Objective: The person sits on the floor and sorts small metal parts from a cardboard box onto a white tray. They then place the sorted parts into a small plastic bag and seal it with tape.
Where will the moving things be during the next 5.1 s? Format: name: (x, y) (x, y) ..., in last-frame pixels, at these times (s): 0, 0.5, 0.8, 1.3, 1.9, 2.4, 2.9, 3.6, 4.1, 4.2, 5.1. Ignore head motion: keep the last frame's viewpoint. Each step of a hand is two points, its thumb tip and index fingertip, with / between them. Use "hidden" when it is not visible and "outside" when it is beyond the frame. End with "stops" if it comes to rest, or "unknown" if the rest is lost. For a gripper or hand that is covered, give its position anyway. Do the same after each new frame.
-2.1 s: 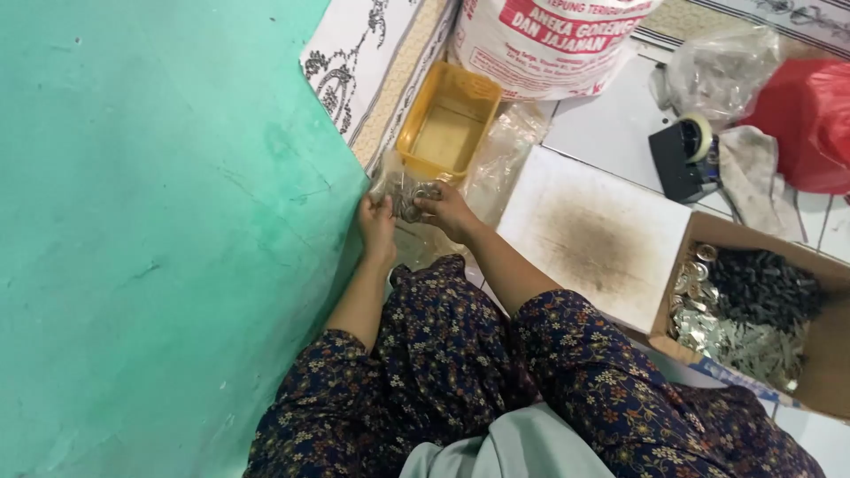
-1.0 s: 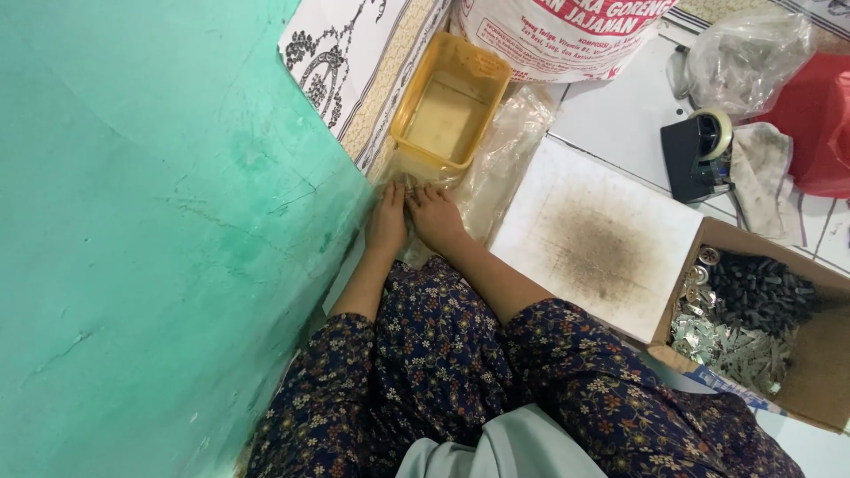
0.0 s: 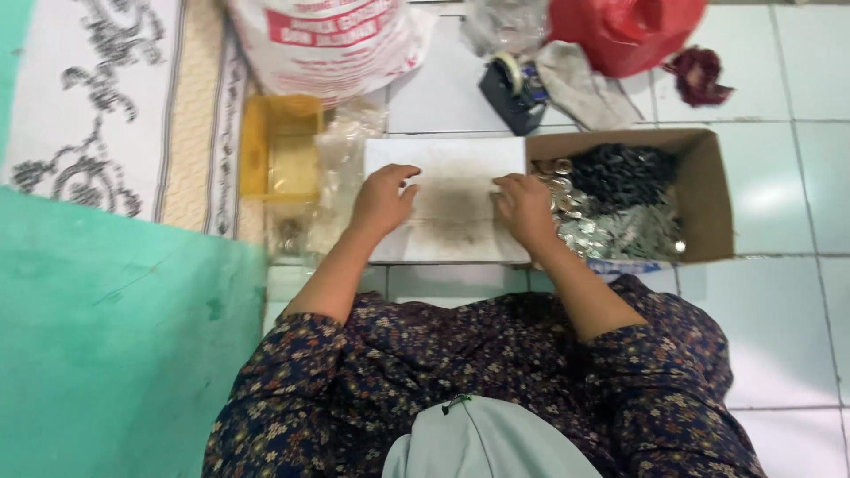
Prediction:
bunch of round metal discs: hidden hidden hidden hidden (569, 199) (566, 191) (555, 192) (452, 193) stops
left hand: (414, 186)/(418, 169) (548, 215)/(549, 208) (539, 218)/(534, 213) (533, 219)/(534, 227) (559, 204)/(558, 197) (566, 197)/(557, 183) (551, 200)/(540, 185) (441, 190)/(431, 185) (424, 182)/(420, 174) (435, 181)/(431, 170) (539, 221)/(533, 221)
right hand: (500, 198)/(494, 181) (552, 217)/(548, 208) (545, 216)/(544, 212) (540, 212)/(542, 210) (566, 200)/(569, 190) (564, 201)/(568, 179) (548, 203)/(558, 177) (452, 193)/(451, 181) (480, 183)/(474, 168) (509, 178)/(504, 165) (534, 219)/(535, 218)

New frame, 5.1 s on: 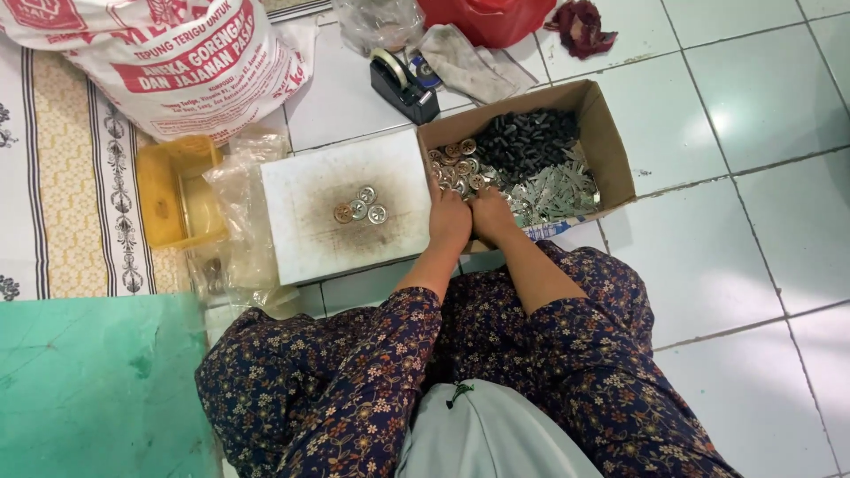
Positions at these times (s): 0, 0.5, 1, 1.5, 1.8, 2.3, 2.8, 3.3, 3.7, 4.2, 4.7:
bunch of round metal discs: hidden (472, 197) (472, 181) (468, 184) (425, 199) (353, 213) (360, 213) hidden hidden hidden hidden
left hand: (461, 214)/(458, 214) (461, 204)/(466, 191) (467, 184)/(463, 177) (462, 190)/(459, 179) (424, 205)/(417, 197) (351, 221)/(343, 217) (318, 216)/(315, 201) (461, 213)/(464, 204) (462, 226)/(459, 209) (463, 213)/(465, 216) (462, 186)/(458, 179)
right hand: (469, 210)/(471, 208) (471, 209)/(475, 196) (478, 181)/(481, 171) (467, 193)/(474, 176) (430, 206)/(434, 188) (358, 218)/(365, 210) (372, 215)/(369, 191) (480, 198)/(477, 186) (468, 217)/(466, 210) (477, 211)/(474, 205) (471, 191)/(477, 173)

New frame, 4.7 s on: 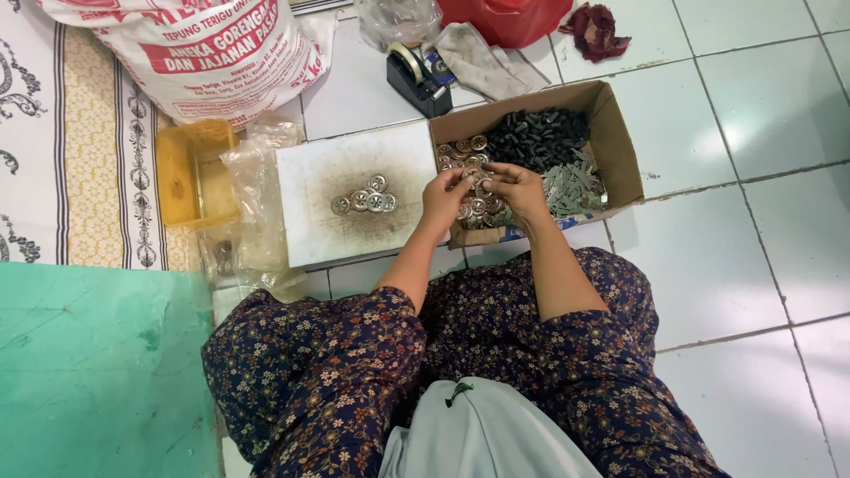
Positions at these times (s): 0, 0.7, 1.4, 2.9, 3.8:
bunch of round metal discs: (477, 177) (388, 201) (370, 194) hidden hidden
left hand: (473, 179)/(469, 172) (381, 208)/(374, 194) (326, 208)/(318, 194) (465, 218)/(464, 222) (474, 189)/(465, 177)
right hand: (481, 184)/(488, 167) (395, 209)/(393, 189) (375, 200)/(370, 184) (481, 206)/(480, 202) (481, 194)/(483, 177)

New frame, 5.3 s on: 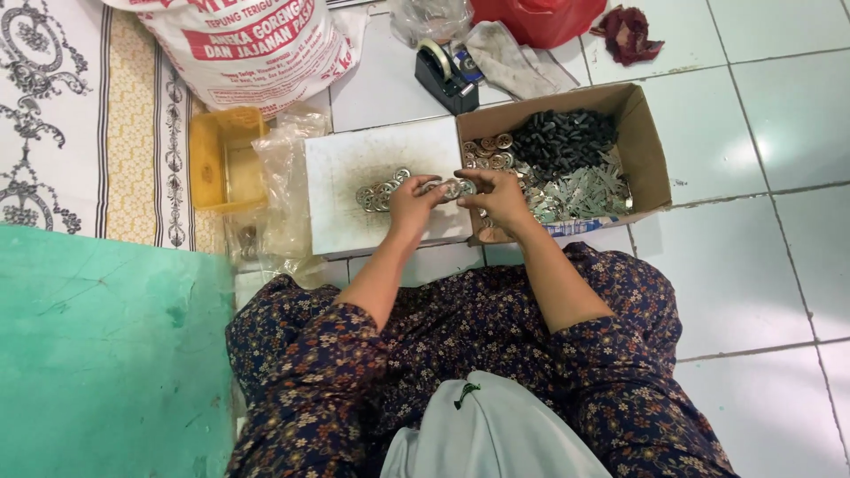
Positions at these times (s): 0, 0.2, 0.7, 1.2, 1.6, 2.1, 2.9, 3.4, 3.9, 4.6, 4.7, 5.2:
bunch of round metal discs: (450, 189) (423, 191) (380, 186) (378, 196) hidden hidden hidden hidden hidden hidden hidden hidden
bunch of round metal discs: hidden hidden hidden hidden hidden hidden hidden (502, 189) (501, 180) (487, 175) (479, 177) (408, 185)
left hand: (446, 187)/(435, 177) (411, 190)/(399, 178) (371, 189)/(360, 181) (354, 181)/(349, 172) (368, 182)/(363, 168) (495, 205)/(498, 205) (487, 209)/(489, 204) (493, 196)/(491, 190) (492, 189)/(483, 181) (470, 183)/(463, 169) (460, 183)/(453, 170) (398, 184)/(390, 171)
right hand: (451, 206)/(456, 173) (430, 203)/(431, 172) (399, 182)/(401, 172) (399, 172)/(400, 168) (473, 172)/(472, 163) (505, 202)/(501, 193) (499, 209)/(496, 203) (505, 192)/(512, 179) (513, 182)/(516, 168) (506, 178)/(516, 151) (500, 179)/(512, 149) (423, 190)/(428, 145)

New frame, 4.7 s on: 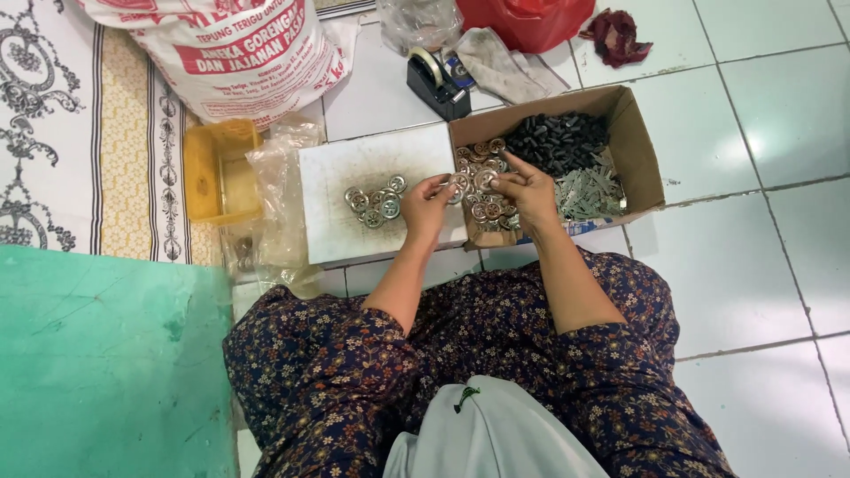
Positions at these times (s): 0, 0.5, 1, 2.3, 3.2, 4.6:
bunch of round metal discs: (471, 182) (401, 192) (369, 192) hidden hidden hidden
bunch of round metal discs: hidden hidden hidden hidden (501, 199) (485, 185)
left hand: (453, 189)/(446, 176) (391, 192)/(383, 179) (357, 192)/(351, 181) (493, 201)/(494, 200) (488, 199)/(491, 199) (482, 194)/(468, 173)
right hand: (493, 184)/(504, 154) (416, 197)/(420, 153) (386, 191)/(378, 156) (501, 206)/(499, 199) (502, 201)/(500, 193) (496, 189)/(497, 174)

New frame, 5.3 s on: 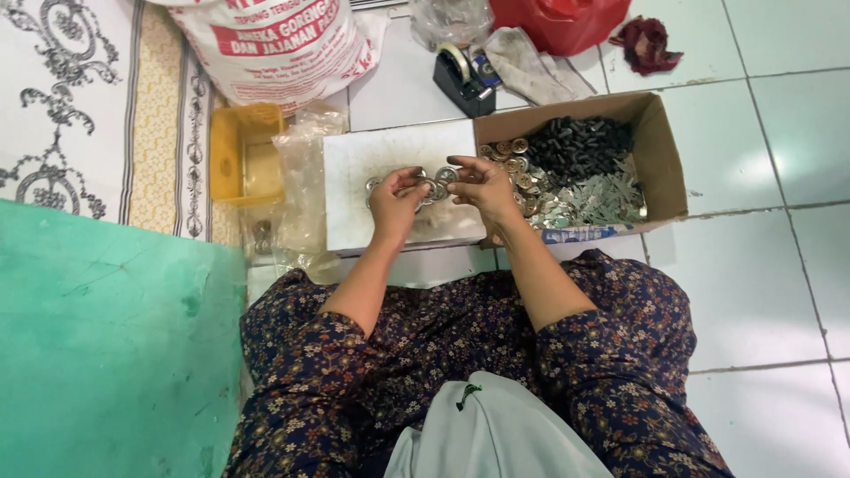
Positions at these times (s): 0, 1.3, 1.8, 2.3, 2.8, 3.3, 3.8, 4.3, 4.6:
bunch of round metal discs: hidden hidden hidden hidden hidden (521, 197) (515, 180) stops
left hand: (428, 188)/(417, 168) (457, 187)/(462, 173) (514, 215)/(511, 195) (506, 216)/(502, 213) (508, 215)/(504, 217) (505, 203)/(507, 204) (498, 185)/(496, 176) (514, 187)/(501, 172) (508, 192)/(496, 171)
right hand: (446, 190)/(452, 159) (522, 189)/(522, 173) (513, 211)/(517, 197) (512, 210)/(510, 204) (509, 210)/(506, 204) (521, 202)/(518, 191) (531, 182)/(538, 163) (524, 185)/(529, 173) (543, 174)/(548, 164)

